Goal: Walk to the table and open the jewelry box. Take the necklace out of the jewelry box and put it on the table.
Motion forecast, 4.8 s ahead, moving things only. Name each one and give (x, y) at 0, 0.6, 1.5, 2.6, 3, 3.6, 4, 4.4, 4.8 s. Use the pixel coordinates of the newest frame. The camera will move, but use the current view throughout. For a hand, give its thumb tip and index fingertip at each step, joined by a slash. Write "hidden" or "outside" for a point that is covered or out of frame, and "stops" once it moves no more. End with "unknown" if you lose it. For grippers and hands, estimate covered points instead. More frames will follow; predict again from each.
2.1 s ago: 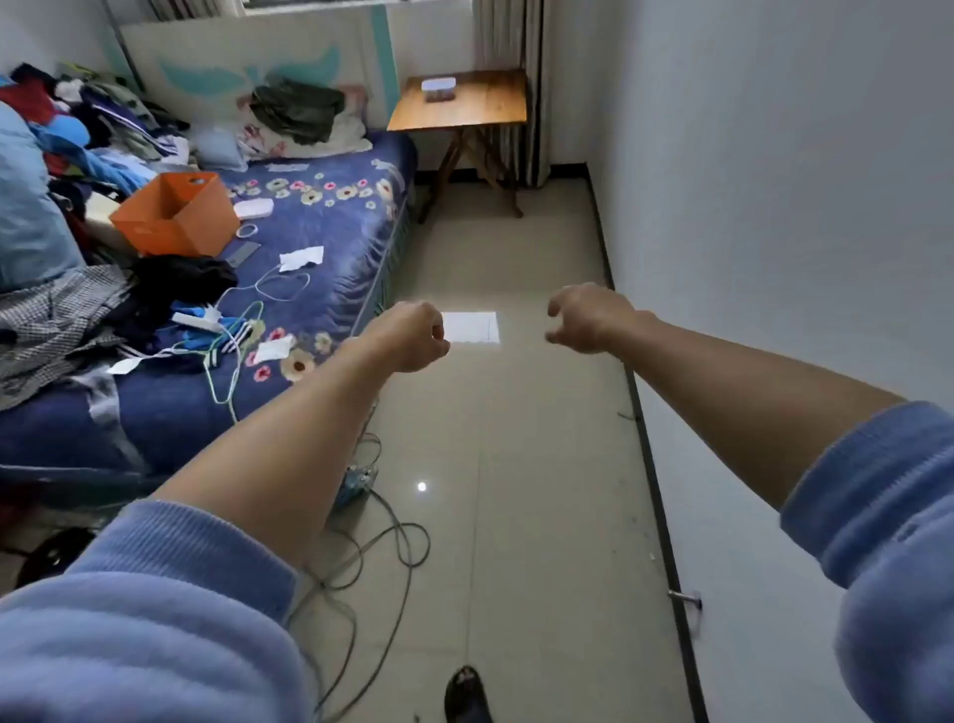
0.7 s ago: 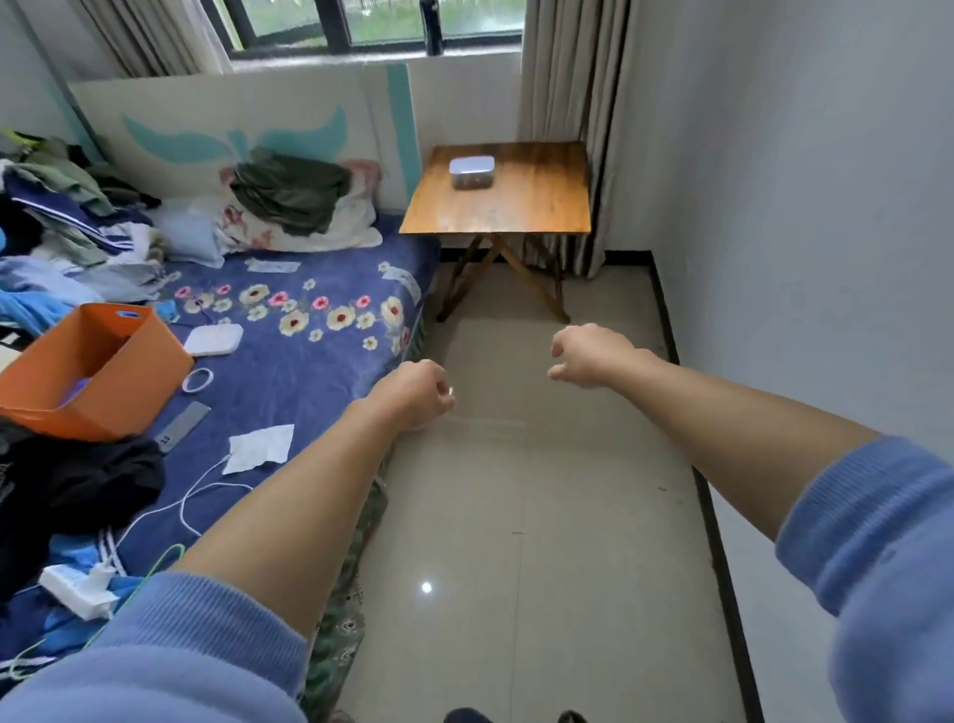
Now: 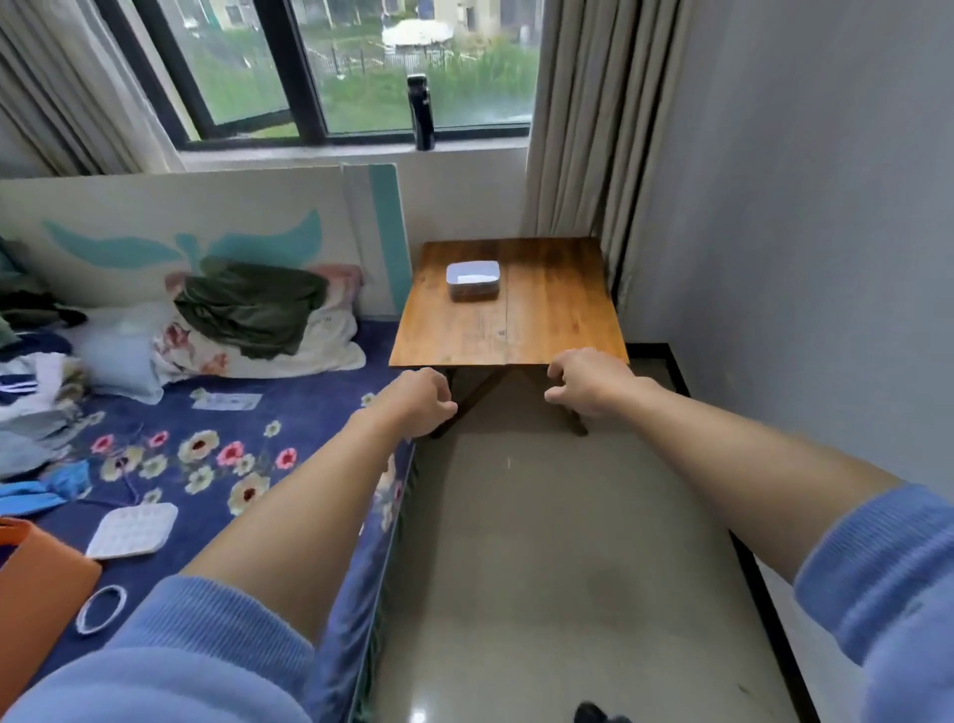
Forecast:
clear jewelry box with white lid: (473, 279) (473, 279) (473, 279) (468, 258) (476, 257) stops
left hand: (451, 404)/(445, 413) (454, 280)/(449, 285) (450, 249)/(448, 255) (443, 259)/(451, 272) (449, 270)/(450, 277) stops
right hand: (546, 391)/(551, 378) (509, 274)/(516, 268) (491, 254)/(495, 253) (472, 254)/(476, 253) (492, 234)/(496, 235) (484, 237)/(486, 239) (480, 262)/(478, 266) (480, 265)/(478, 266) (476, 256)/(475, 261)

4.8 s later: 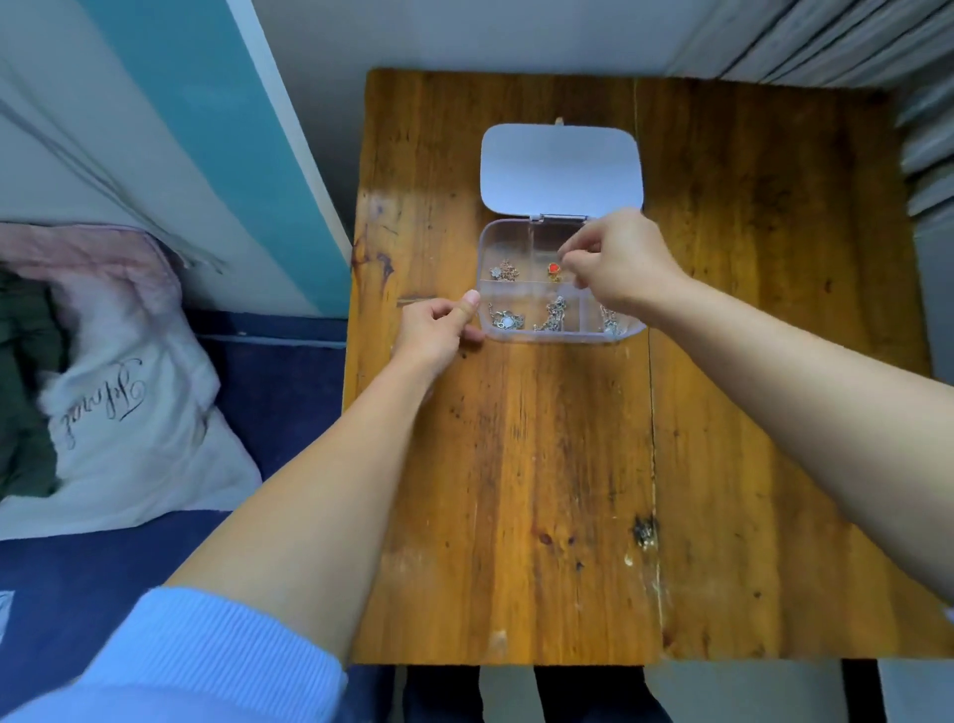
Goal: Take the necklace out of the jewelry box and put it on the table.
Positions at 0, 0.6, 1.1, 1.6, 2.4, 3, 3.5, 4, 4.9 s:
gold necklace with red pendant: (555, 273) (555, 405) (588, 518) (649, 580) (574, 545) (407, 505) (393, 503) (404, 523) (404, 523)
left hand: (475, 287)/(485, 318) (427, 428)/(440, 448) (500, 425)/(505, 425) (642, 518)/(628, 490) (479, 461)/(486, 466) (405, 375)/(411, 369) (409, 375)/(411, 363) (425, 343)/(428, 346) (478, 292)/(482, 313)
right hand: (572, 251)/(561, 260) (594, 431)/(591, 422) (627, 566)/(620, 561) (679, 607)/(687, 600) (643, 588)/(655, 602) (418, 583)/(422, 618) (392, 577)/(410, 606) (521, 407)/(536, 427) (513, 258)/(510, 263)

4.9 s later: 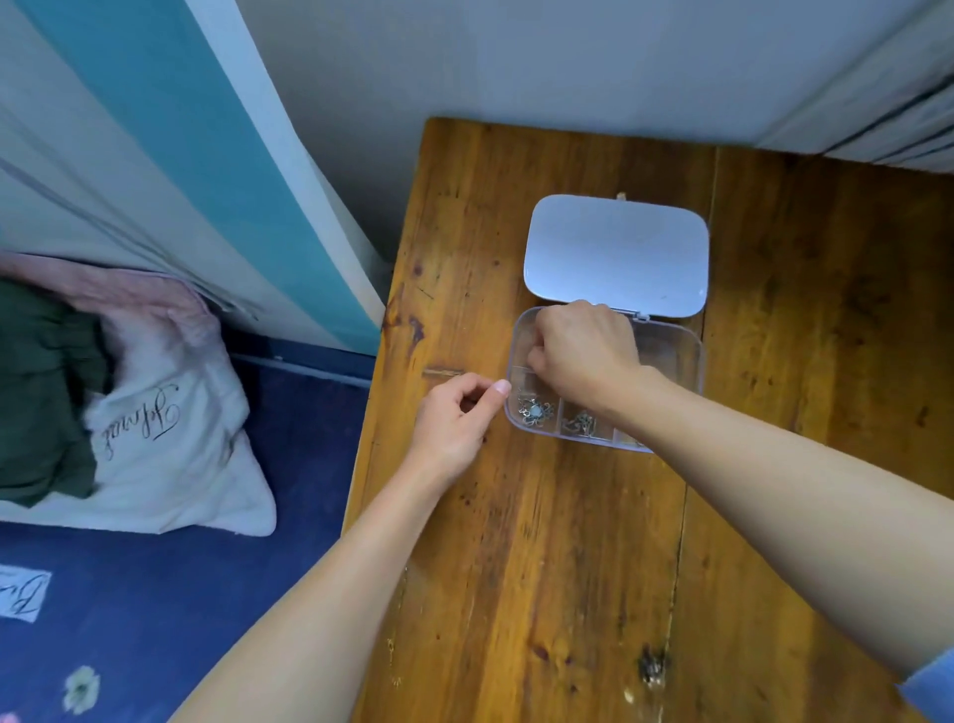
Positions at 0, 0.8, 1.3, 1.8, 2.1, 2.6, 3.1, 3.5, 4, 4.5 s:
thin necklace with sparkly cluster pendant: hidden (651, 373) (707, 387) (698, 385) (652, 392) (520, 528) (437, 612) (437, 605) (443, 628) (443, 628)
left hand: (504, 381)/(506, 400) (604, 360)/(613, 341) (637, 365)/(632, 367) (580, 319)/(590, 324) (530, 327)/(544, 337) (438, 417)/(449, 412) (442, 456)/(459, 452) (459, 461)/(460, 456) (458, 444)/(455, 452) (506, 374)/(500, 401)
right hand: (547, 342)/(544, 344) (699, 385)/(694, 376) (745, 388)/(734, 385) (801, 405)/(781, 403) (770, 435)/(752, 433) (593, 618)/(595, 629) (429, 691)/(451, 711) (419, 700)/(443, 712) (556, 589)/(567, 602) (542, 415)/(542, 409)

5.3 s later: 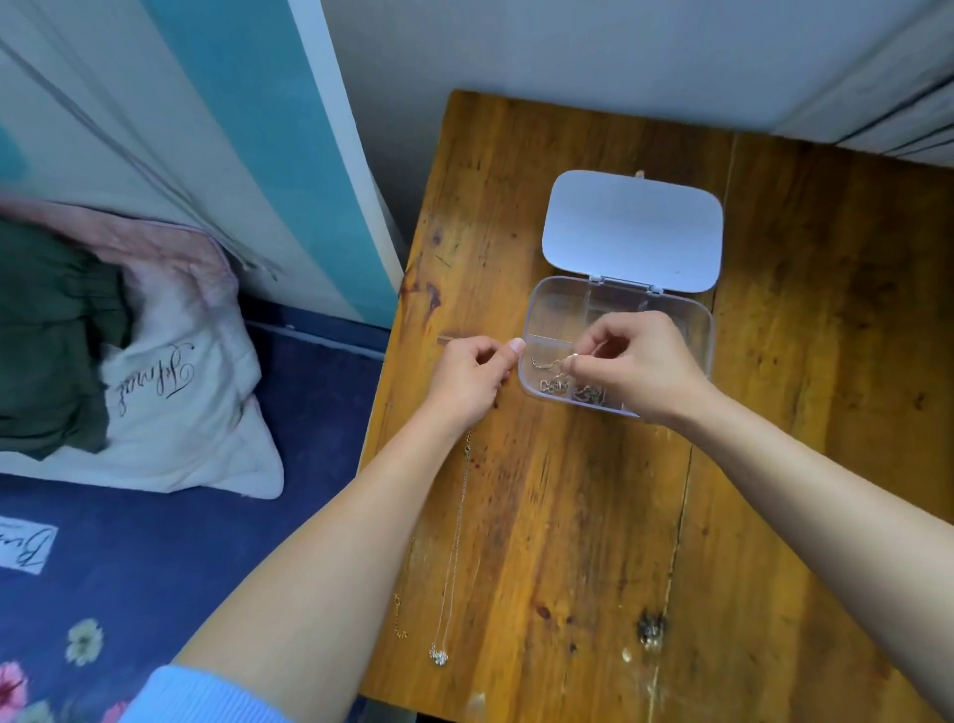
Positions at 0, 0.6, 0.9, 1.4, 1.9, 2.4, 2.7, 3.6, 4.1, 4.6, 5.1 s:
silver necklace with pale oval pendant: (558, 379) (625, 415) (663, 426) (659, 405) (561, 486) (514, 568) (502, 580) (514, 573) stops
silver chain necklace with small charm: (590, 392) (590, 392) (590, 392) (590, 392) (590, 392) (590, 392) (590, 392) (590, 392) (590, 392) (606, 381) (591, 387)
left hand: (519, 335)/(516, 366) (580, 390)/(591, 367) (614, 402)/(608, 399) (569, 331)/(569, 349) (477, 403)/(488, 397) (503, 441)/(513, 442) (504, 449)/(517, 453) (530, 353)/(523, 365) (529, 352)/(524, 354) stops
right hand: (563, 364)/(578, 366) (656, 433)/(652, 432) (689, 431)/(684, 425) (727, 437)/(712, 428) (640, 552)/(639, 554) (517, 666)/(523, 676) (489, 654)/(504, 670) (636, 383)/(634, 388) (587, 392)/(608, 379) (622, 352)/(630, 360) (611, 365)/(614, 375)

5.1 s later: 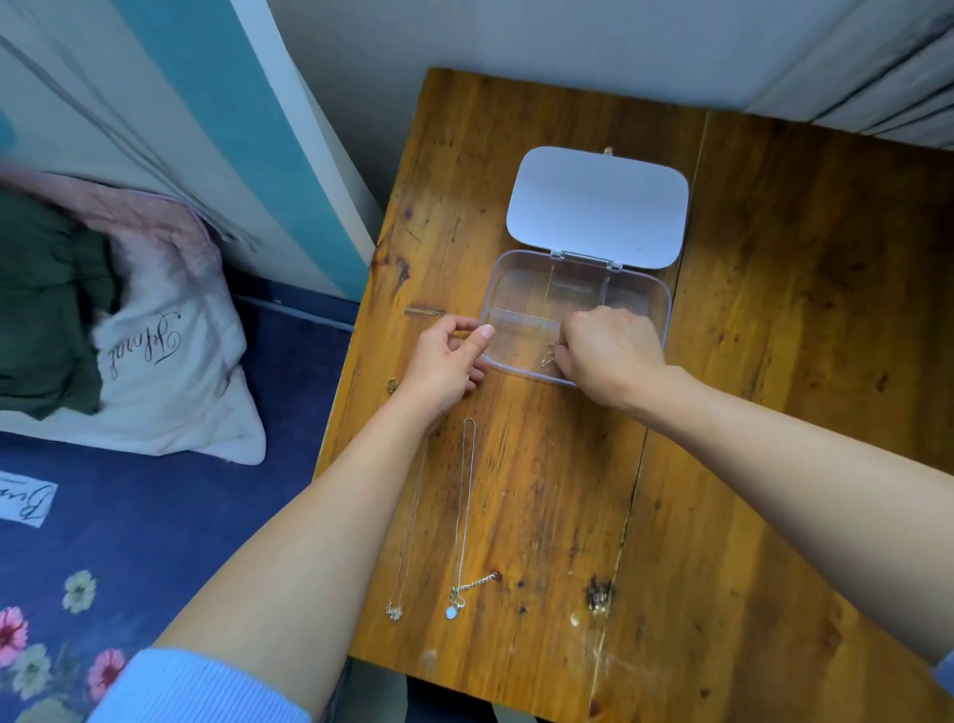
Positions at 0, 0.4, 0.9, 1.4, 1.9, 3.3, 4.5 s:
silver chain necklace with small charm: (549, 358) (562, 350) (571, 424) (599, 460) (581, 488) (526, 550) (526, 550)
left hand: (487, 322)/(482, 320) (486, 321)/(481, 320) (484, 322)/(473, 324) (607, 399)/(593, 421) (552, 400)/(556, 402) (531, 367)/(518, 357) (514, 369)/(515, 370)
right hand: (569, 337)/(573, 347) (601, 326)/(595, 340) (592, 472)/(594, 462) (583, 507)/(586, 507) (595, 563)/(597, 579) (638, 442)/(648, 446) (622, 345)/(621, 360)

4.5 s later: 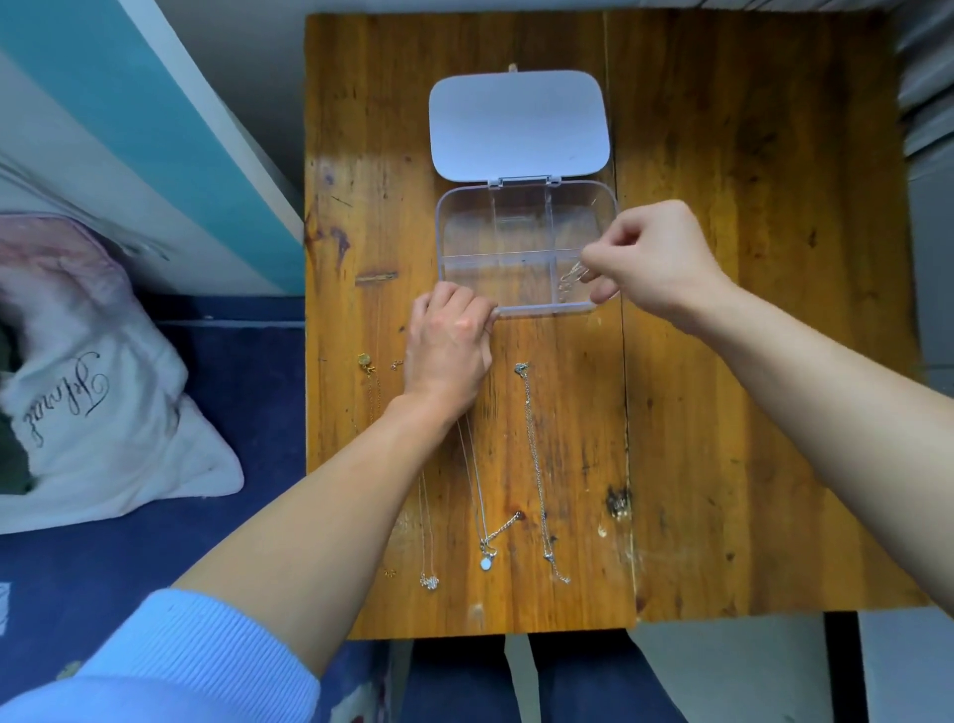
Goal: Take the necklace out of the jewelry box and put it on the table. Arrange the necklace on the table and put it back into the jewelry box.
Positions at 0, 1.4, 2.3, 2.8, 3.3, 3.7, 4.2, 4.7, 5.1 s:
silver necklace with pale oval pendant: (477, 489) (477, 489) (477, 489) (477, 489) (477, 489) (477, 489) (477, 489) (462, 466) (454, 481)
silver link necklace with pale blue pendant: (572, 277) (693, 400) (672, 391) (615, 449) (620, 450) (621, 458) (561, 445) stops
left hand: (487, 310)/(486, 313) (611, 369)/(598, 368) (565, 347)/(573, 341) (580, 343)/(566, 346) (593, 351)/(566, 351) (578, 357)/(562, 351) (368, 367)/(354, 356) (360, 395)/(353, 382) (394, 437)/(362, 453)
right hand: (587, 254)/(590, 270) (739, 431)/(744, 420) (726, 441)/(728, 435) (598, 532)/(606, 541) (603, 532)/(613, 547) (608, 535)/(621, 542) (477, 468)/(499, 461) (477, 474)/(483, 482) (494, 462)/(499, 471)

